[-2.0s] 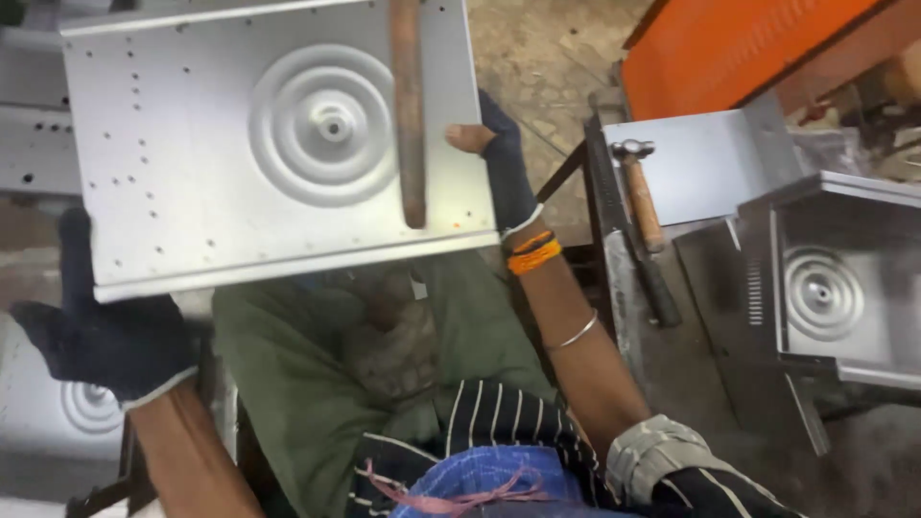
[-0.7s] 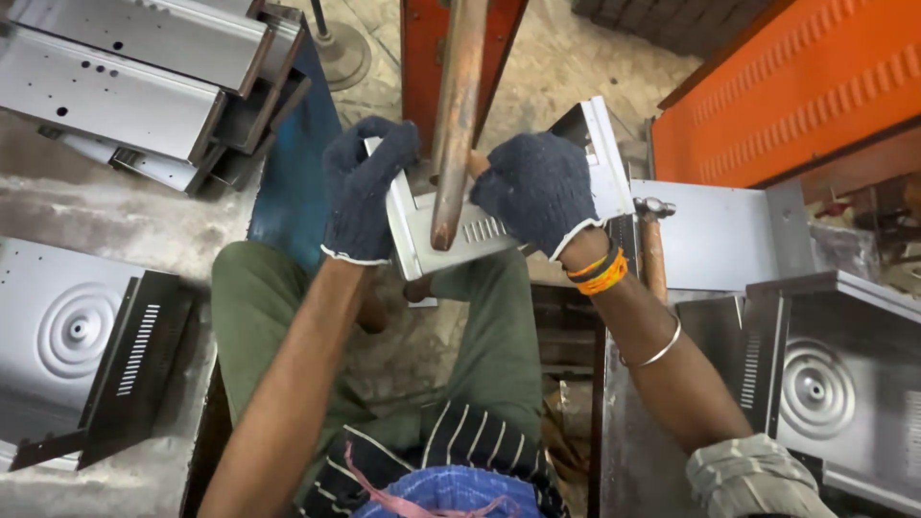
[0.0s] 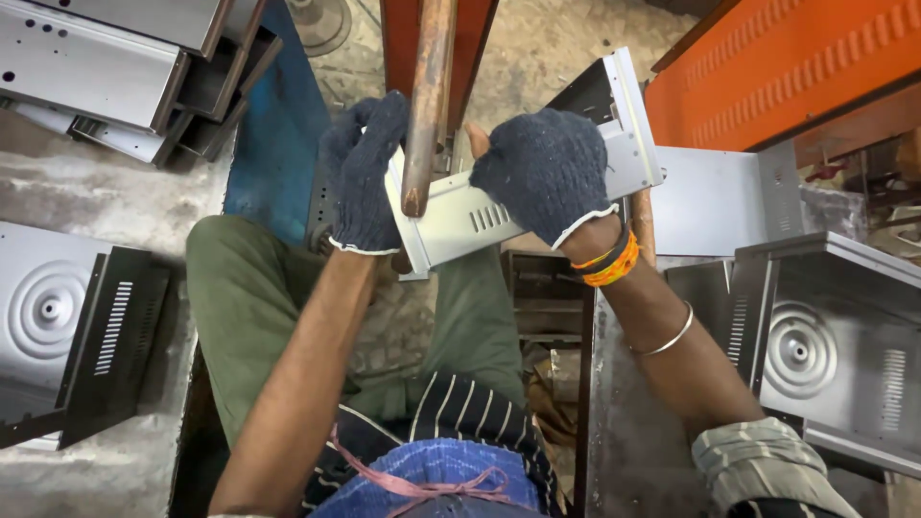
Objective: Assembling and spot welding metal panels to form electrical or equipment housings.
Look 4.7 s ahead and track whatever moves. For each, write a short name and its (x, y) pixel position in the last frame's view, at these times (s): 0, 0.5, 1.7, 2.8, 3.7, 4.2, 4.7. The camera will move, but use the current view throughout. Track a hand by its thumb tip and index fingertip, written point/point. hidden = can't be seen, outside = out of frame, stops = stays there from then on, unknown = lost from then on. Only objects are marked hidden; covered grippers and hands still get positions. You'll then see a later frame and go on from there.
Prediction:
steel housing with vents and side walls: (518, 187) (530, 205) (519, 178) (431, 321) (321, 171) (336, 160) (346, 142)
left hand: (413, 133)/(410, 108) (404, 123)/(415, 125) (389, 108)/(406, 128) (284, 252)/(283, 304) (415, 133)/(379, 160) (425, 123)/(382, 155) (434, 96)/(397, 117)
right hand: (473, 154)/(502, 169) (483, 161)/(515, 182) (474, 146)/(503, 169) (638, 250)/(586, 221) (479, 131)/(484, 164) (498, 123)/(490, 158) (503, 98)/(489, 128)

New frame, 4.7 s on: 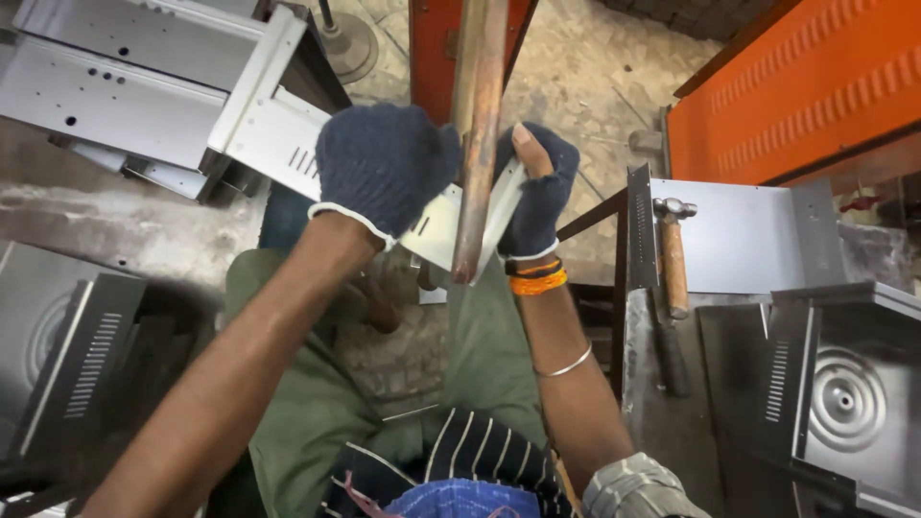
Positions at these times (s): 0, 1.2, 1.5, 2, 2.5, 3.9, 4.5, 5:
steel housing with vents and side walls: (367, 180) (369, 280) (449, 354) outside outside outside stops
U-shaped steel panel with embossed rings: (50, 360) (50, 360) (50, 360) hidden hidden (23, 360) outside outside
left hand: (453, 134)/(416, 154) (449, 226)/(416, 251) (543, 334)/(507, 361) outside outside (151, 361)/(83, 369) (98, 400)/outside (2, 371)/outside
right hand: (521, 135)/(507, 163) (582, 179)/(544, 186) (593, 232)/(571, 249) outside outside (164, 421)/(133, 384) (31, 397)/outside (73, 359)/(112, 208)

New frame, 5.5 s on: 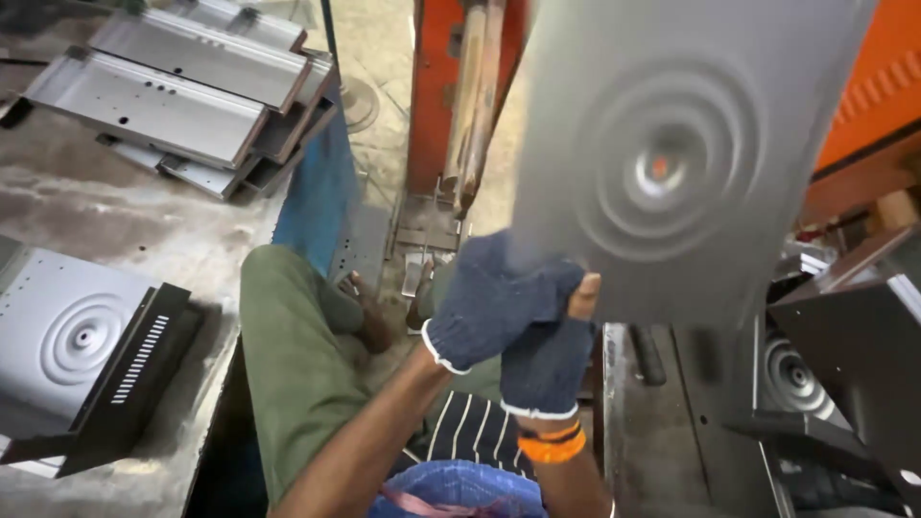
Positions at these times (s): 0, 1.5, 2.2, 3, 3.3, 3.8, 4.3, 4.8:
U-shaped steel panel with embossed rings: (669, 151) (507, 129) (513, 145) (496, 137) (493, 138) (502, 142) (495, 146) (498, 138)
narrow steel side panel with holes: (147, 109) (232, 90) (291, 166) (352, 243) (240, 124) (376, 236) (376, 195) (384, 172)
left hand: (566, 270)/(560, 263) (271, 123)/(240, 133) unknown
right hand: (589, 284)/(547, 265) (465, 256)/(471, 244) (480, 251)/(497, 223) (480, 264)/(484, 251) (479, 262)/(490, 244) (485, 264)/(493, 243) (485, 259)/(487, 246) (478, 250)/(482, 241)

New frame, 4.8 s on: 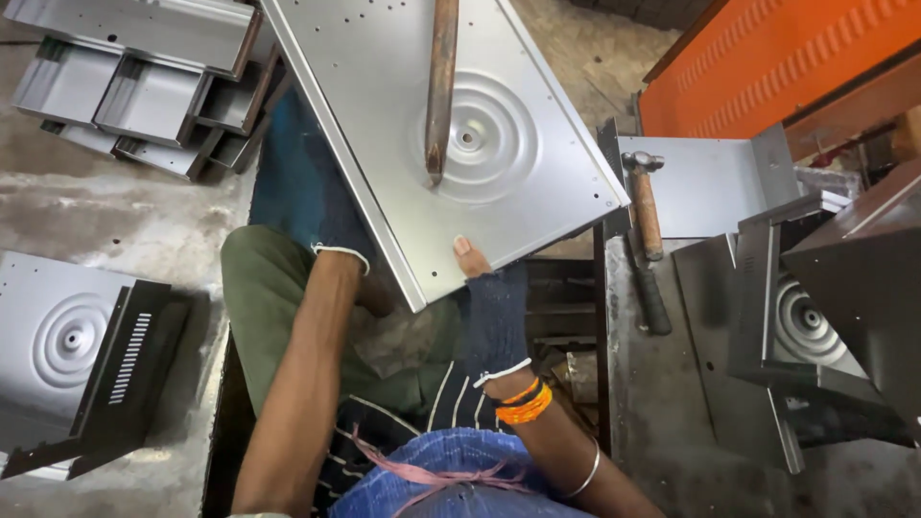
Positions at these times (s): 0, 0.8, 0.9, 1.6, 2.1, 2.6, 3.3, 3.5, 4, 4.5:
U-shaped steel panel with embossed rings: (458, 129) (464, 96) (477, 76) (471, 37) (432, 127) (420, 130) (513, 138) (573, 132) (584, 119) (595, 94)
narrow steel side panel with holes: (343, 158) (353, 135) (367, 122) (371, 79) (343, 191) (351, 211) (480, 248) (537, 241) (563, 231) (579, 208)
left hand: (322, 157)/(373, 144) (404, 197)/(409, 179) (411, 170)/(415, 149) (409, 114)/(361, 58) (446, 243)/(408, 210) (449, 255)/(424, 238) (305, 150)/(310, 125) (395, 139)/(391, 102) (412, 149)/(398, 112) (481, 209)/(418, 105)
right hand: (457, 248)/(462, 233) (462, 222)/(469, 197) (466, 206)/(473, 188) (469, 156)/(478, 141) (512, 240)/(517, 201) (546, 194)/(541, 168) (646, 200)/(633, 178) (704, 187)/(687, 165) (720, 163)/(705, 159) (735, 126)/(704, 98)

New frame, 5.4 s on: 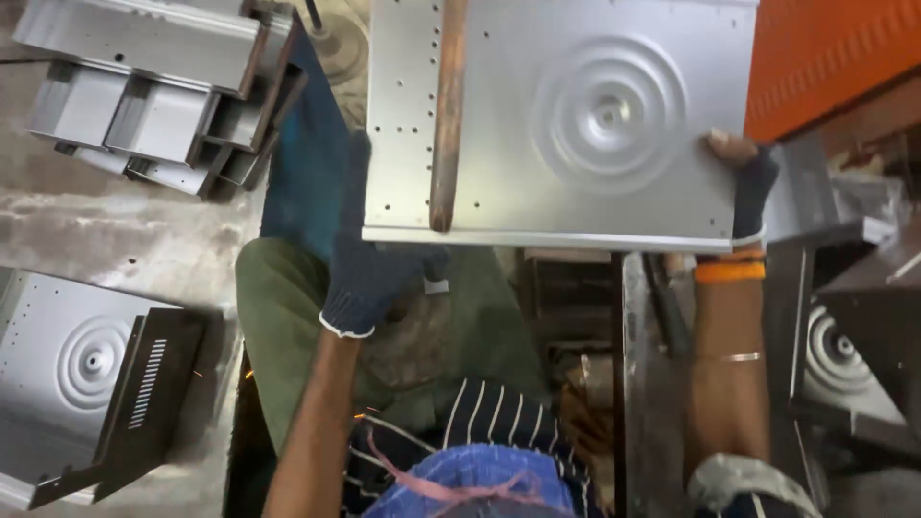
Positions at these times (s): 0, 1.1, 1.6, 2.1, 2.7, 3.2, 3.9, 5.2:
U-shaped steel panel with embossed rings: (561, 112) (446, 138) (390, 137) (329, 135) (503, 166) (499, 195) (524, 229) (527, 195)
narrow steel side panel with holes: (547, 240) (441, 261) (383, 260) (321, 258) (491, 282) (389, 225) (412, 251) (415, 211)
left hand: (437, 255)/(408, 193) (342, 249)/(257, 177) (281, 254)/(204, 166) (136, 247)/(131, 175) (386, 225)/(386, 220) (399, 183)/(382, 176) (410, 162)/(421, 175) (403, 119)/(410, 146)
right hand: (730, 141)/(700, 127) (612, 151)/(582, 141) (546, 151)/(529, 113) (491, 149)/(484, 118) (657, 186)/(635, 177) (592, 185)/(625, 149) (481, 179)/(516, 212) (486, 147)/(515, 171)

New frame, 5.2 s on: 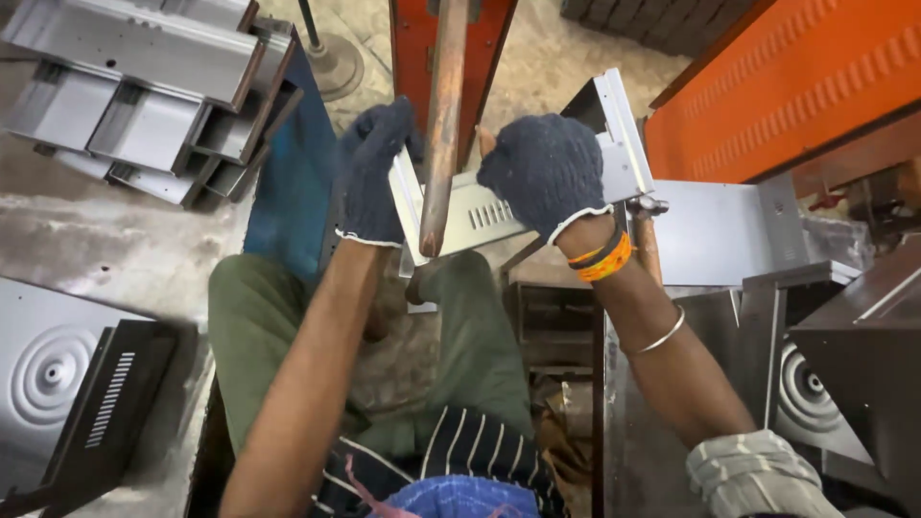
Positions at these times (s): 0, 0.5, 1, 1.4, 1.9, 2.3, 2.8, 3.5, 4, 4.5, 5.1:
U-shaped steel panel with embossed rings: (518, 194) (524, 207) (502, 283) (396, 358) (322, 302) (322, 219) (327, 193) (332, 171) (336, 163) (344, 181) (328, 318)
narrow steel side panel with holes: (406, 204) (413, 219) (375, 283) (402, 325) (457, 323) (448, 250) (447, 237) (460, 210) (457, 215) (451, 249) (474, 316)
left hand: (397, 111)/(403, 139) (409, 127)/(412, 150) (342, 202)/(363, 201) (226, 315)/(239, 320) (402, 250)/(359, 282) (397, 176)/(364, 200) (408, 154)/(373, 173) (415, 134)/(380, 153) (423, 132)/(386, 147) (416, 166)/(391, 158) (404, 262)/(380, 285)
right hand: (480, 144)/(507, 170) (480, 160)/(509, 188) (456, 232)/(500, 258) (610, 290)/(566, 323) (525, 252)/(492, 217) (469, 160)/(469, 200) (480, 152)/(476, 188) (484, 133)/(465, 168) (489, 139)/(469, 175) (499, 171)/(475, 197) (502, 210)/(472, 243)

